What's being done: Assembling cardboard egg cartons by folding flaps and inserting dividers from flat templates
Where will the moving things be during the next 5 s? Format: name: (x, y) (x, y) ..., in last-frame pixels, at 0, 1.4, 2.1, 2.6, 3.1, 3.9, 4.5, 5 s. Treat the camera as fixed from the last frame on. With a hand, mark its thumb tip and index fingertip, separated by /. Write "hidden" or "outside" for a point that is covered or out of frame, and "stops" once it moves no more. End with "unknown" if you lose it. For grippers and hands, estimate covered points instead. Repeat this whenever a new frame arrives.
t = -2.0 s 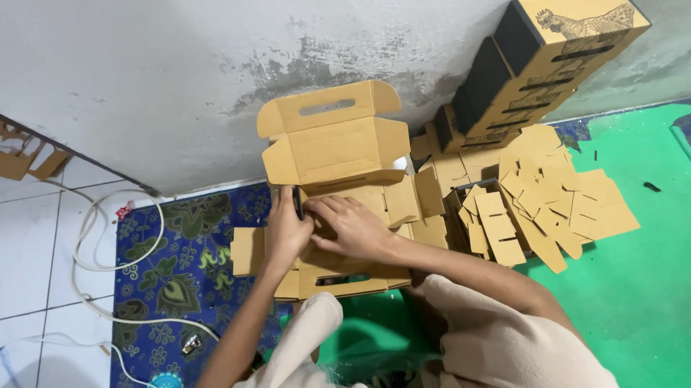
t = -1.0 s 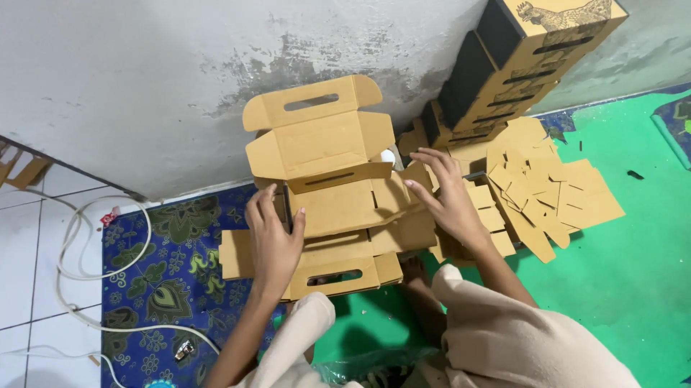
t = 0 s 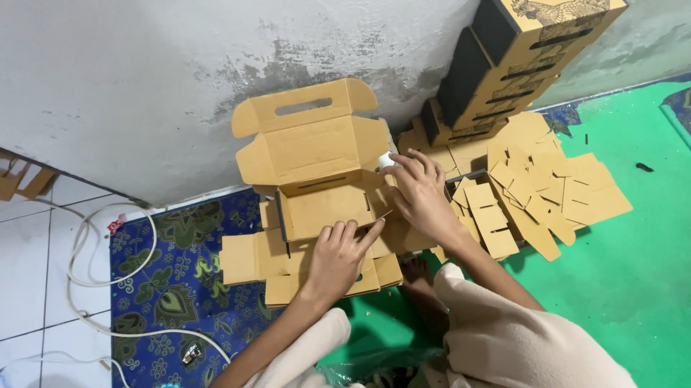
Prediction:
cardboard egg carton with handle lid: (320, 183) (306, 185) (304, 187) (306, 188) (303, 189) (301, 183) (295, 180) (300, 186)
left hand: (362, 243)/(382, 218) (362, 226)/(363, 215) (359, 226)/(359, 214) (358, 227)/(360, 215) (358, 226)/(360, 216) (346, 230)/(347, 204) (340, 228)/(342, 199) (335, 209)/(323, 190)
right hand: (393, 193)/(384, 175) (380, 208)/(360, 195) (384, 194)/(377, 164) (368, 198)/(376, 164) (381, 189)/(376, 164) (349, 197)/(352, 174) (347, 188)/(344, 163) (343, 193)/(341, 177)

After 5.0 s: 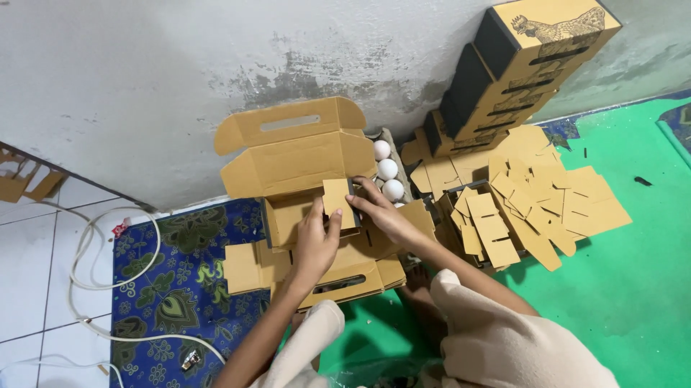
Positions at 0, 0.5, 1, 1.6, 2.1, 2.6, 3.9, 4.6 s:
cardboard egg carton with handle lid: (304, 191) (304, 190) (303, 193) (305, 194) (317, 192) (320, 201) stops
left hand: (338, 214)/(327, 195) (359, 239)/(343, 199) (354, 235)/(347, 214) (347, 237)/(343, 217) (265, 223)/(257, 212) (290, 223)/(274, 207) (283, 232)/(275, 220) (285, 222)/(273, 213)
right hand: (346, 198)/(344, 183) (342, 198)/(341, 182) (342, 203)/(341, 185) (339, 207)/(342, 186) (360, 198)/(359, 182) (367, 208)/(370, 184) (369, 206)/(366, 185) (364, 210)/(364, 186)

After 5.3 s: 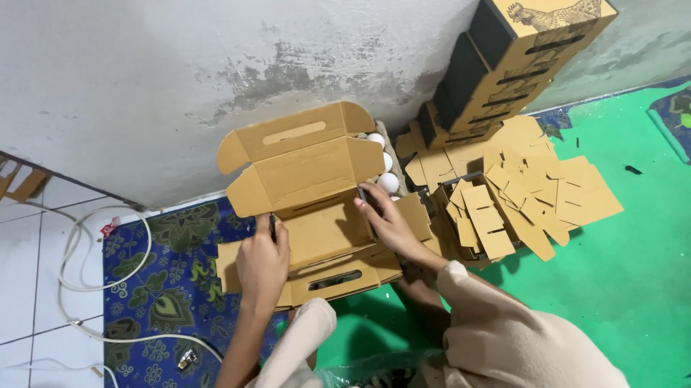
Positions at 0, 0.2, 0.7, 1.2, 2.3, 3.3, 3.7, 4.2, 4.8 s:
cardboard egg carton with handle lid: (313, 202) (312, 197) (318, 193) (315, 185) (315, 203) stops
long slotted cardboard divider: hidden hidden (498, 155) (489, 166) (336, 216) (339, 226) (339, 233) (332, 230) (331, 230)
left hand: (276, 225)/(276, 226) (275, 225)/(270, 219) (283, 218)/(266, 208) (275, 229)/(276, 211) (327, 257)/(309, 212) (323, 243)/(327, 231) (315, 241)/(318, 230) stops
right hand: (359, 204)/(357, 187) (362, 221)/(357, 178) (421, 206)/(407, 179) (495, 194)/(505, 177) (356, 198)/(364, 164) (515, 184)/(523, 172) (508, 194)/(521, 168) (514, 178)/(526, 165) (516, 171)/(534, 147)

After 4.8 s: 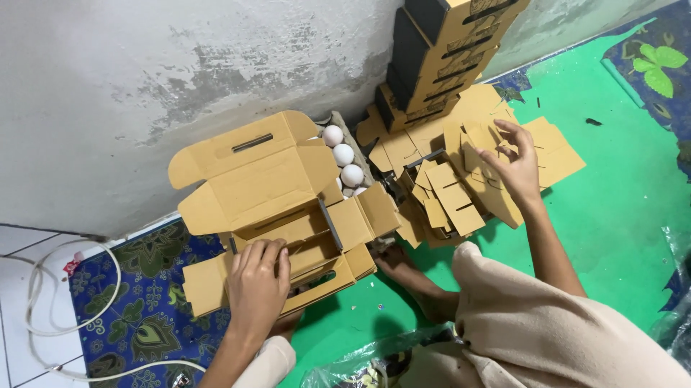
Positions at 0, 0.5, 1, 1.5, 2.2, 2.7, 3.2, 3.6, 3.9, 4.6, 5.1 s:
long slotted cardboard divider: (289, 244) (290, 243) (290, 241) (290, 242) (288, 237) (287, 237) (286, 235) (277, 237) stops
short slotted cardboard divider: hidden hidden hidden hidden hidden (499, 133) (337, 226) (307, 244) (307, 244) (308, 246) (251, 257)
short slotted cardboard divider: hidden hidden hidden hidden hidden (505, 123) (336, 199) (315, 221) (315, 221) (313, 223) (316, 234)
left hand: (284, 253)/(282, 243) (284, 253)/(283, 244) (284, 252)/(283, 243) (283, 253)/(282, 243) (279, 252)/(281, 241) (279, 253)/(280, 241) (282, 253)/(282, 241) (276, 255)/(284, 245) (276, 257)/(284, 248) (292, 255)/(287, 251) (222, 253)/(228, 251)
right hand: (479, 153)/(494, 126) (508, 149)/(514, 128) (474, 162)/(480, 142) (469, 173)/(476, 151) (478, 167)/(472, 148) (509, 138)/(509, 124) (351, 212)/(345, 201) (326, 228)/(320, 216) (324, 229)/(317, 214) (319, 233)/(320, 220) (324, 222)/(322, 212)

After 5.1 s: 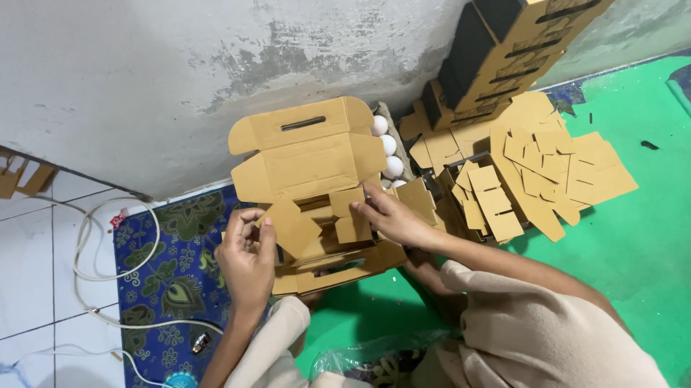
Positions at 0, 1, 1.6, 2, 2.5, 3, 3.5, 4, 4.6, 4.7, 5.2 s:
short slotted cardboard divider: (292, 227) (309, 230) (306, 228) (306, 225) (306, 225) (311, 218) stops
left hand: (265, 220)/(270, 219) (305, 227)/(303, 207) (305, 229)/(303, 203) (303, 224)/(303, 200) (317, 232)/(303, 201) (307, 227)/(306, 203) (302, 230)/(298, 238) (306, 232)/(302, 244) (309, 230)/(304, 246) (310, 230)/(303, 245) (315, 228)/(298, 252)

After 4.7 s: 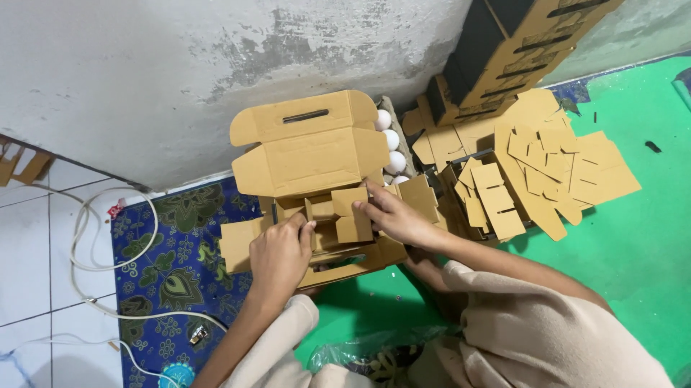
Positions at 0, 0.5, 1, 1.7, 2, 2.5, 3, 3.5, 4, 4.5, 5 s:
short slotted cardboard divider: (352, 214) (355, 213) (347, 206) (287, 198) (306, 190) (323, 206) (337, 204) stops
left hand: (310, 226)/(303, 241) (315, 224)/(297, 248) (354, 228)/(326, 171) (277, 201)/(263, 180) (295, 210)/(280, 205) (317, 219)/(329, 215) (334, 220)/(346, 203) (337, 221)/(341, 203) (344, 220)/(345, 214) (344, 220)/(342, 215) (339, 219)/(339, 200)
right hand: (360, 206)/(360, 190) (361, 202)/(357, 185) (365, 201)/(363, 183) (358, 215)/(356, 195) (366, 240)/(365, 233) (367, 226)/(353, 207) (367, 229)/(354, 213) stops

